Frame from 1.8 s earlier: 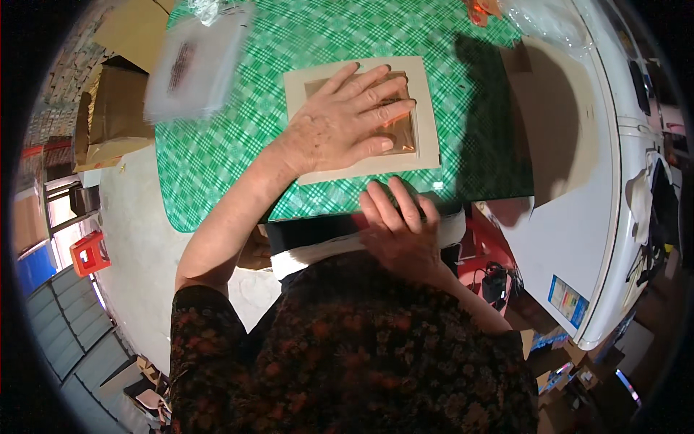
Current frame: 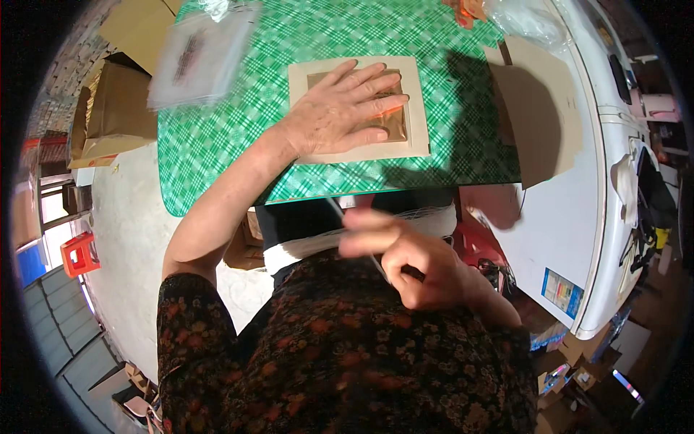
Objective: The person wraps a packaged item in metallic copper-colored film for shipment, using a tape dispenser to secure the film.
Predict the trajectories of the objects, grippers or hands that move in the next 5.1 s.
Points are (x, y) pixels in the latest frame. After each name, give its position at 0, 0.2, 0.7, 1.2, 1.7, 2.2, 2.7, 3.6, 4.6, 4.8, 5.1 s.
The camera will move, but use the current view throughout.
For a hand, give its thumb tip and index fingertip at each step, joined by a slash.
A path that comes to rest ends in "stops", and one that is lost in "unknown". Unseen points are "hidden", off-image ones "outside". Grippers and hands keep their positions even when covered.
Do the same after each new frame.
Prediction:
cardboard-backed packet of folded copper foil: (357, 109) (356, 113) (355, 129) (354, 126) (355, 127) (357, 128) (353, 128) (287, 153) (243, 184) (231, 207) (236, 233)
right hand: (390, 273)/(397, 273) (438, 267)/(444, 266) (425, 214)/(425, 180) (426, 192)/(419, 177) (429, 175)/(427, 177) (420, 175)/(428, 178) (427, 171)/(431, 159) (375, 138)/(371, 125) (312, 155)/(316, 157) (328, 180)/(328, 181) (452, 219)/(450, 215)

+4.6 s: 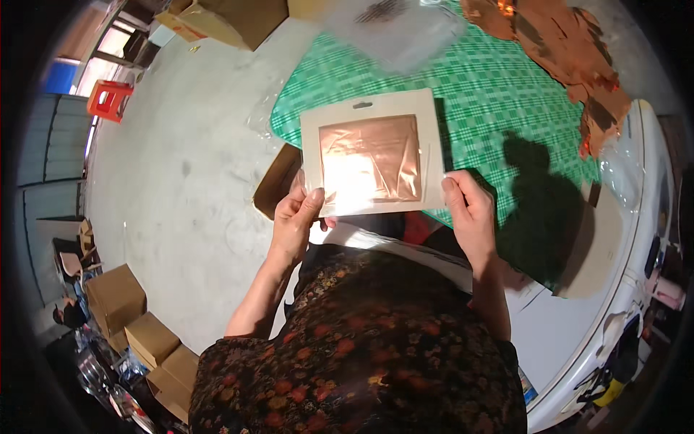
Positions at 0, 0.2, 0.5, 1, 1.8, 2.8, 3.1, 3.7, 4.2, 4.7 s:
cardboard-backed packet of folded copper foil: (371, 157) (325, 162) (288, 182) (289, 196) hidden hidden hidden hidden hidden (329, 183)
copper foil letter A balloon: hidden hidden hidden hidden (534, 43) (549, 35) (554, 40) (506, 73) (496, 131) (496, 107)
left hand: (317, 189)/(329, 194) (289, 198)/(297, 203) (270, 210)/(274, 214) (270, 204)/(275, 213) outside (541, 44)/(535, 34) (558, 40)/(550, 25) (549, 39)/(547, 13) (548, 23)/(544, 1) (471, 36)/(450, 17)
right hand: (448, 180)/(447, 183) (443, 206)/(441, 206) (483, 287)/(483, 283) (512, 267)/(514, 264) (551, 75)/(558, 83) (585, 14)/(588, 21) (591, 9)/(591, 15) (512, 129)/(506, 124) (484, 187)/(478, 174) (492, 173)/(489, 161)

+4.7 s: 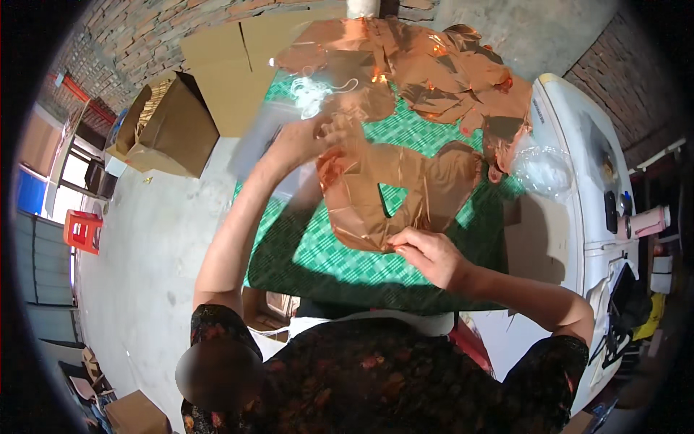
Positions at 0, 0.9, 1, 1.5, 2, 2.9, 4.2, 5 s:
copper foil letter A balloon: (396, 184) (398, 195) (399, 199) (401, 197) (401, 200) (389, 191) stops
left hand: (347, 138)/(329, 122) (382, 245)/(377, 202) (387, 252)/(383, 207) (409, 274)/(409, 228) (397, 234)/(387, 191) (329, 105)/(327, 96) (355, 80)/(352, 86) (351, 78)/(352, 86)
right hand: (398, 255)/(394, 245) (454, 287)/(467, 261) (463, 310)/(472, 290) (431, 280)/(435, 258) (434, 191)/(438, 179) (381, 100)/(383, 101) (373, 87)/(383, 83) (372, 95)/(382, 95)

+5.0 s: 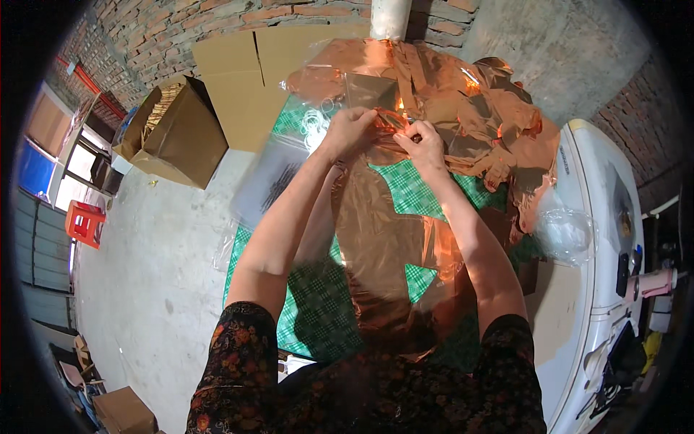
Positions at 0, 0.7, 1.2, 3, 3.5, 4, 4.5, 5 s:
copper foil balloon with valve strip: (385, 119) (388, 119) (393, 97) (390, 77) (467, 185) (428, 283) (423, 285) (431, 280)
left hand: (374, 113)/(374, 121) (381, 117)/(378, 123) (386, 93)/(381, 86) unknown
right hand: (396, 136)/(407, 137) (402, 116)/(403, 126) (376, 134)/(378, 127) (342, 148)/(329, 136) (484, 190)/(462, 190) (447, 188)/(455, 186) (436, 200)/(442, 195) (441, 184)/(447, 180)

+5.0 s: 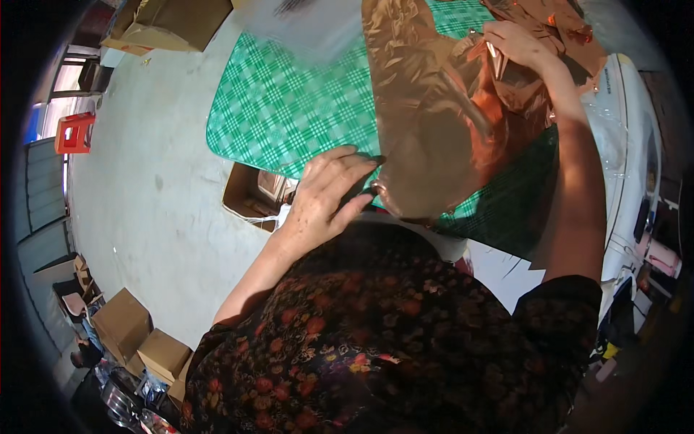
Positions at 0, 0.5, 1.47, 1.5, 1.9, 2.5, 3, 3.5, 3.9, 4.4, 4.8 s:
copper foil balloon with valve strip: (466, 119) (467, 129) (450, 122) (450, 121) (449, 124) (455, 117) (456, 104) (459, 105) (459, 104) (454, 116) (455, 119)
left hand: (364, 197)/(371, 164) (381, 207)/(380, 181) (382, 195)/(381, 185) (382, 195)/(381, 185) (382, 196)/(380, 185) (456, 146)/(465, 93) (454, 147)/(462, 99) (451, 145)/(459, 99) (454, 142)/(463, 96) (443, 156)/(456, 108) (438, 162)/(448, 113)
right hand: (485, 33)/(490, 33) (489, 31)/(495, 32) (473, 31)/(480, 32) (473, 31)/(480, 31) (468, 31)/(469, 24) (464, 28)/(468, 24) (489, 130)/(494, 98) (474, 273)/(497, 259) (436, 228)/(459, 190) (438, 224)/(452, 195) (451, 212)/(464, 170)

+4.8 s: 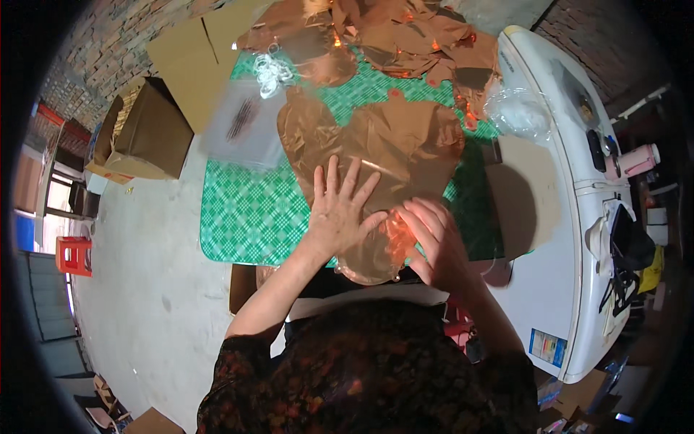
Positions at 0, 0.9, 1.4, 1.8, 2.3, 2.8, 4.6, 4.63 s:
copper foil balloon with rounded ends: hidden (474, 79) (469, 78) (472, 75) (468, 63) (443, 65) (374, 149) (376, 158)
left hand: (383, 216)/(374, 174) (381, 220)/(367, 169) (381, 220)/(366, 169) (370, 216)/(357, 174) (341, 194)/(335, 165) (346, 80)/(367, 83) (281, 241)/(284, 245) (295, 254)/(299, 259)
right hand: (405, 248)/(397, 210) (451, 62)/(458, 52) (451, 57)/(454, 55) (469, 53)/(470, 51) (497, 27)/(500, 30) (469, 11)/outside (434, 61)/(435, 69) (434, 62)/(434, 70)

